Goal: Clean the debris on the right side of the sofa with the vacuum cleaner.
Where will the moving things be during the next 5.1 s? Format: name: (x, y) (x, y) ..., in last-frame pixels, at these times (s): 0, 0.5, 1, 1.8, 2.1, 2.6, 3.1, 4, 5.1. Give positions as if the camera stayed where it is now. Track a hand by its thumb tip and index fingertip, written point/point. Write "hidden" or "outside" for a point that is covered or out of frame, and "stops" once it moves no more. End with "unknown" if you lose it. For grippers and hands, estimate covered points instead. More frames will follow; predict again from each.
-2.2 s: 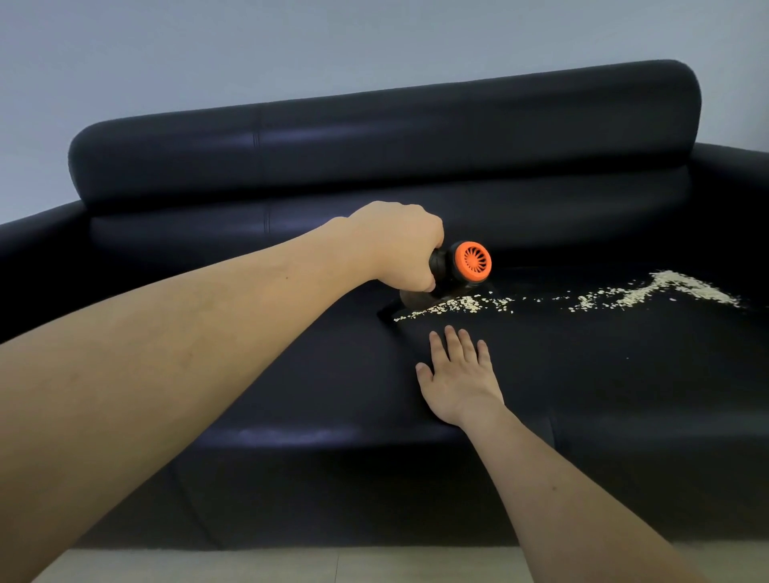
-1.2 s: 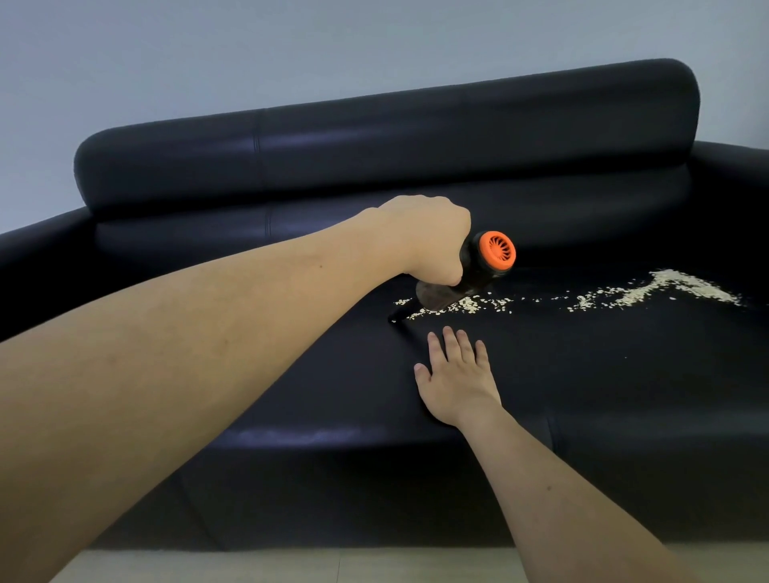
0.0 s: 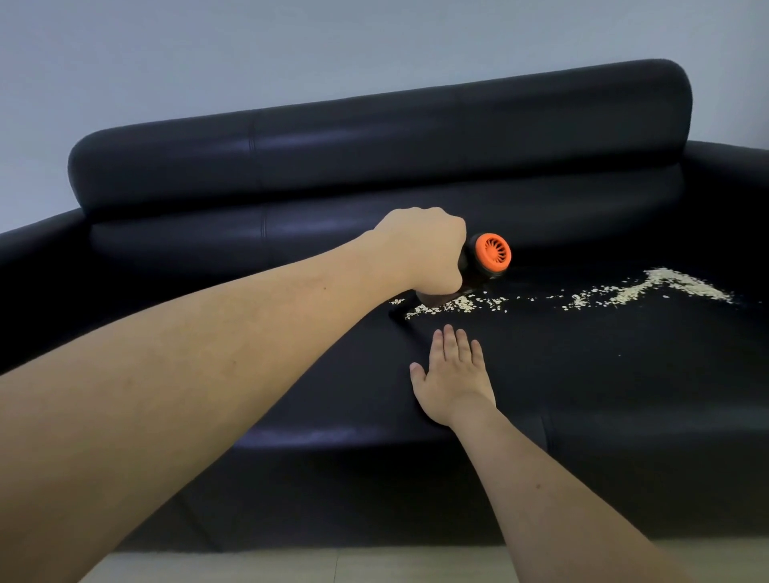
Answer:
black and orange handheld vacuum cleaner: (471, 267) (436, 261) (430, 257) (442, 265) (444, 264) (449, 266) (453, 264) (438, 270) (419, 262)
left hand: (448, 265)/(440, 255) (424, 269)/(406, 257) (420, 267)/(399, 255) (430, 271)/(412, 258) (431, 269)/(413, 257) (438, 273)/(421, 260) (442, 271)/(426, 258) (428, 280)/(407, 266) (409, 273)/(383, 265)

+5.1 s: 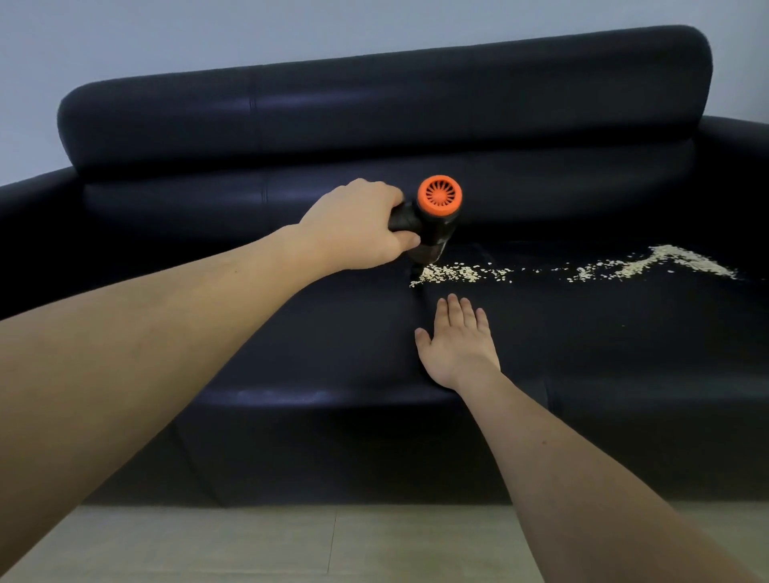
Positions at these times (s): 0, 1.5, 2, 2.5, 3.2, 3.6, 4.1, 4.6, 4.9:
black and orange handheld vacuum cleaner: (430, 221) (361, 293) (358, 297) (376, 287) (379, 267) (379, 260) (386, 261) (397, 266) (394, 272)
left hand: (419, 232)/(393, 224) (321, 285)/(341, 269) (320, 284)/(338, 270) (349, 274)/(372, 259) (351, 251)/(375, 235) (342, 239)/(374, 227) (355, 234)/(388, 227) (368, 233)/(405, 231) (364, 238)/(400, 236)

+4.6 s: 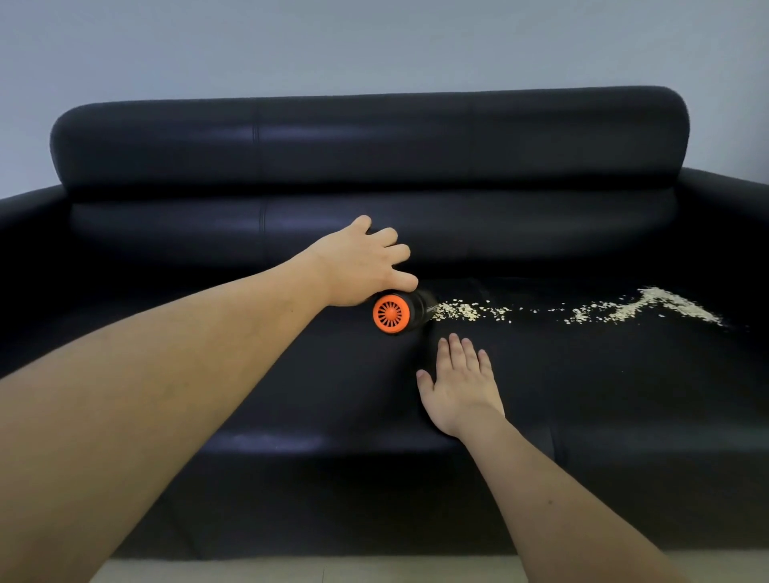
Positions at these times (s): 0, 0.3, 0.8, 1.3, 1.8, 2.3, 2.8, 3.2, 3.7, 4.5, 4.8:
black and orange handheld vacuum cleaner: (402, 308) (400, 314) (387, 316) (392, 313) (422, 263) (443, 256) (467, 263) (480, 261) (488, 267) (459, 290) (442, 293)
left hand: (375, 274)/(411, 274) (371, 279)/(407, 279) (355, 282)/(390, 281) (361, 288)/(393, 279) (390, 244)/(420, 232) (411, 229)/(436, 228) (431, 236)/(454, 240) (444, 232)/(466, 238) (453, 240)/(474, 245) (436, 260)/(462, 258) (423, 264)/(449, 261)
right hand: (422, 364)/(445, 333) (422, 365)/(445, 333) (422, 365)/(444, 333) (422, 367)/(444, 335) (422, 366)/(446, 333) (422, 365)/(445, 333) (423, 366)/(446, 334) (432, 371)/(458, 338) (436, 372)/(466, 341) (454, 366)/(463, 343) (457, 366)/(466, 338)

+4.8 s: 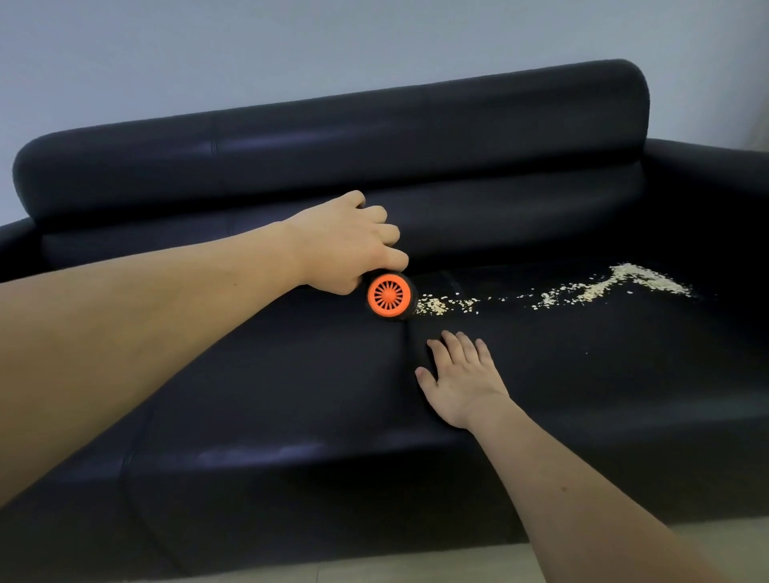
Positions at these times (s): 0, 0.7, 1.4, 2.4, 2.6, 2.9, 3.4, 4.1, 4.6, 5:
black and orange handheld vacuum cleaner: (390, 293) (378, 299) (380, 310) (389, 307) (393, 307) (396, 307) (398, 306) (391, 317) (383, 323) (391, 330)
left hand: (368, 266)/(395, 260) (343, 274)/(370, 268) (349, 283)/(377, 278) (362, 279)/(389, 273) (367, 278)/(394, 272) (370, 279)/(398, 271) (372, 276)/(400, 273) (364, 284)/(391, 282) (354, 289)/(381, 288) (362, 292)/(391, 293)

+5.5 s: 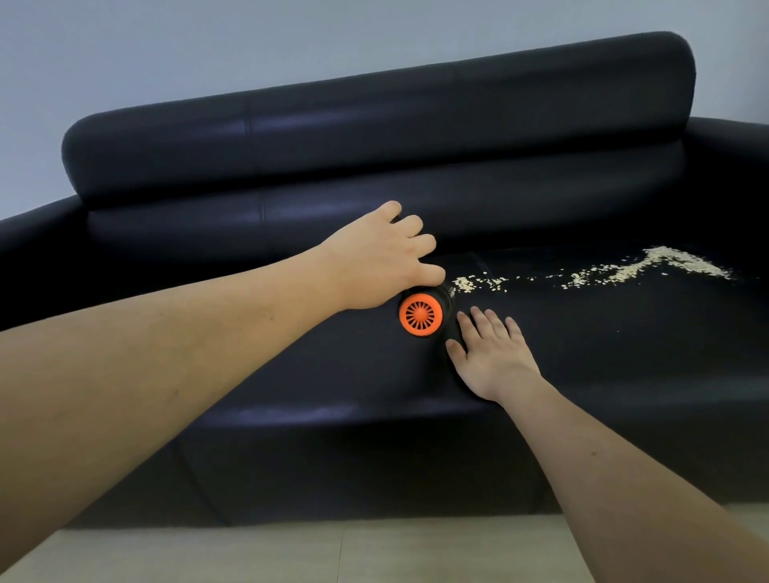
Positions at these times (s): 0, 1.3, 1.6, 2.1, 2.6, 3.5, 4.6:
black and orange handheld vacuum cleaner: (425, 307) (443, 302) (445, 278) (456, 263) (455, 266) (450, 284) (456, 293)
left hand: (402, 266)/(432, 267) (423, 268)/(452, 261) (426, 250)/(458, 240) (424, 245)/(451, 228) (419, 257)/(443, 238) (403, 287)/(422, 265) (407, 296)/(428, 270)
right hand: (451, 335)/(462, 307) (464, 332)/(478, 304) (472, 338)/(493, 308) (475, 337)/(494, 309) (473, 339)/(493, 311) (474, 340)/(492, 313) (481, 333)/(495, 304)

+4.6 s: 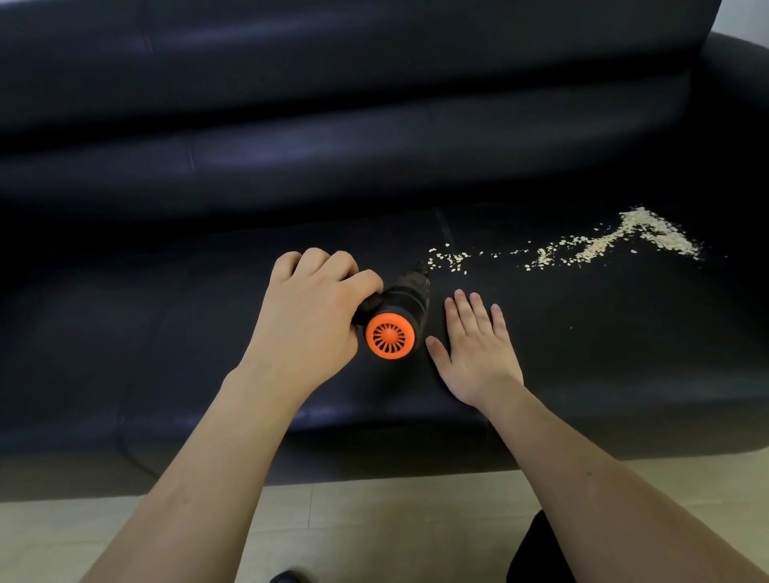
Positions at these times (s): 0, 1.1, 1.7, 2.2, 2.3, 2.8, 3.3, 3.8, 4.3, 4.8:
black and orange handheld vacuum cleaner: (398, 314) (420, 295) (423, 285) (431, 278) (430, 276) (428, 271) (417, 281) (420, 287) (413, 291) (427, 293)
left hand: (344, 317)/(367, 288) (372, 298)/(392, 270) (376, 274)/(399, 253) (396, 251)/(419, 242) (400, 245)/(420, 242) (404, 236)/(423, 238) (394, 240)/(415, 246) (399, 247)/(420, 252) (388, 249)/(408, 254) (400, 256)/(427, 258)
right hand: (432, 331)/(451, 293) (468, 317)/(479, 282) (468, 317)/(478, 282) (467, 318)/(477, 283) (467, 317)/(477, 282) (466, 318)/(476, 283) (464, 320)/(477, 284) stops

